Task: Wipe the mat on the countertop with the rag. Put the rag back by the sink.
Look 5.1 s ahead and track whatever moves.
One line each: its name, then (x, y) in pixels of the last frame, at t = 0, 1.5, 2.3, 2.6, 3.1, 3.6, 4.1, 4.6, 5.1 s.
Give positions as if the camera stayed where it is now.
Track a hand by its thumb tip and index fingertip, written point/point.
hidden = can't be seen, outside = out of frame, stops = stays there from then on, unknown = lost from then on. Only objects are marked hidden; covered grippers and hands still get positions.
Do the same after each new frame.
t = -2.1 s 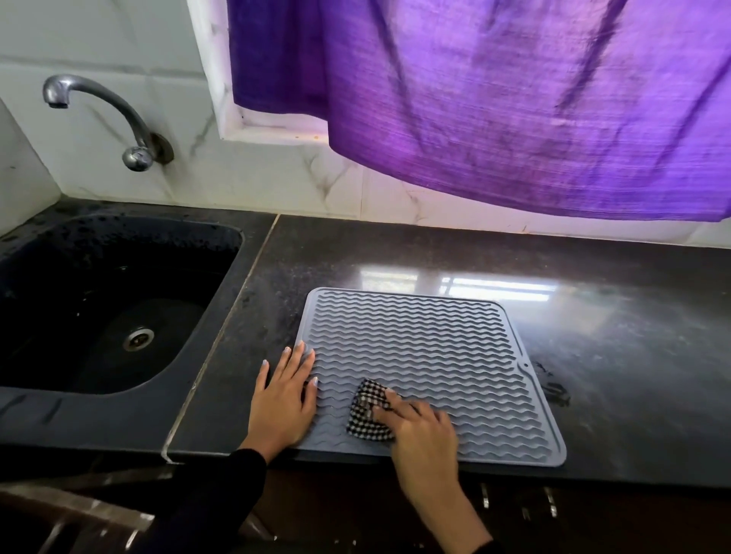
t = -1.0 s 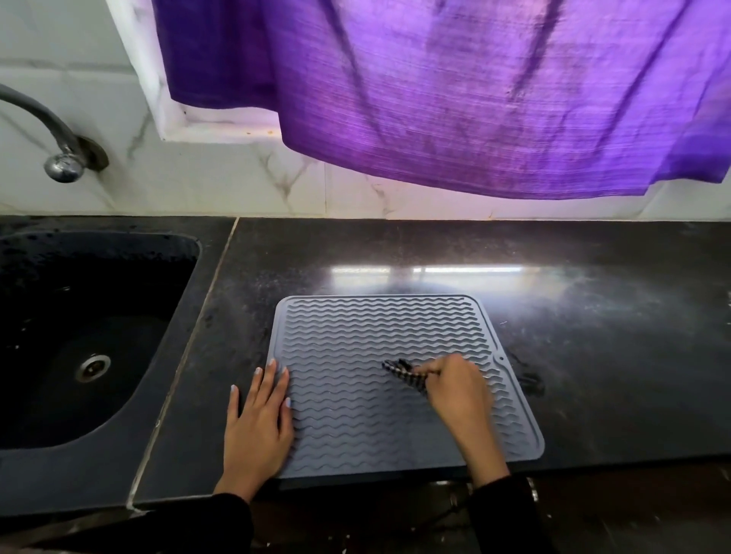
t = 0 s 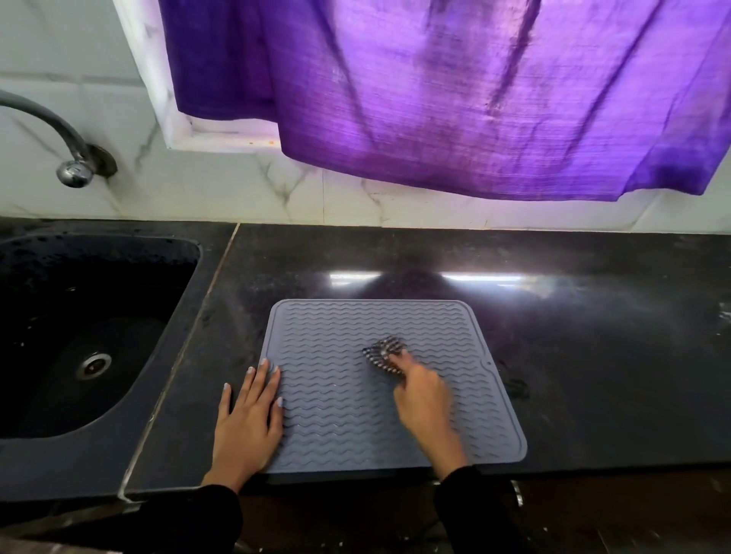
black and white checkered rag: (386, 355) (442, 318) (368, 314) (366, 328) (321, 325) (385, 319) (401, 359) (291, 351) (61, 284)
left hand: (279, 399)/(272, 366) (288, 356)/(283, 341) (294, 355)/(286, 332) (294, 354)/(287, 330) (292, 356)/(286, 337) (293, 354)/(286, 326) (293, 356)/(285, 327) (279, 347)/(292, 361) (96, 325)/(76, 282)
right hand: (404, 388)/(389, 357) (457, 337)/(446, 315) (387, 337)/(373, 310) (380, 337)/(372, 331) (344, 331)/(322, 320) (410, 324)/(411, 324) (410, 394)/(410, 413) (312, 360)/(284, 345) (94, 307)/(94, 299)

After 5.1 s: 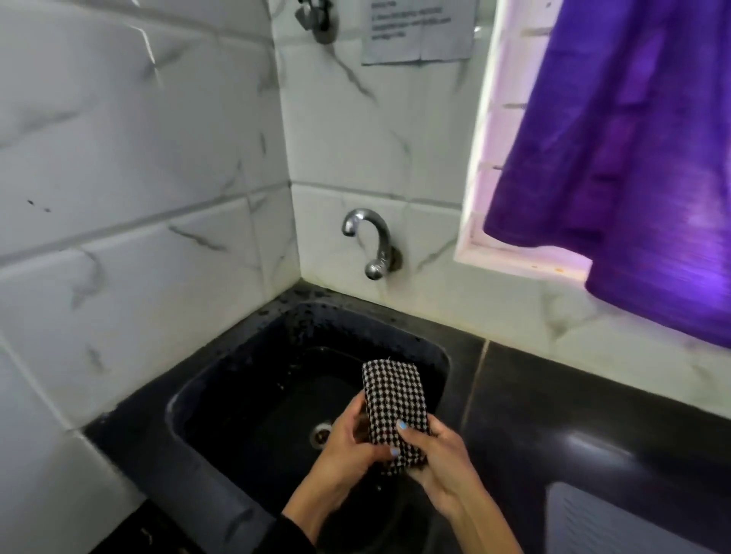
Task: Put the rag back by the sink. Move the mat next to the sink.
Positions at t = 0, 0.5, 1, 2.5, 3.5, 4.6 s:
black and white checkered rag: (395, 411) (305, 302) (305, 283) (310, 294) stops
grey ribbed silicone mat: (623, 531) (623, 531) (623, 531) (623, 531) outside hidden
left hand: (402, 460)/(384, 393) (309, 328)/(296, 311) (306, 301)/(303, 287) (573, 508)/(543, 488) outside unknown
right hand: (396, 430)/(394, 418) (321, 322)/(313, 303) (318, 301)/(318, 291) outside outside unknown

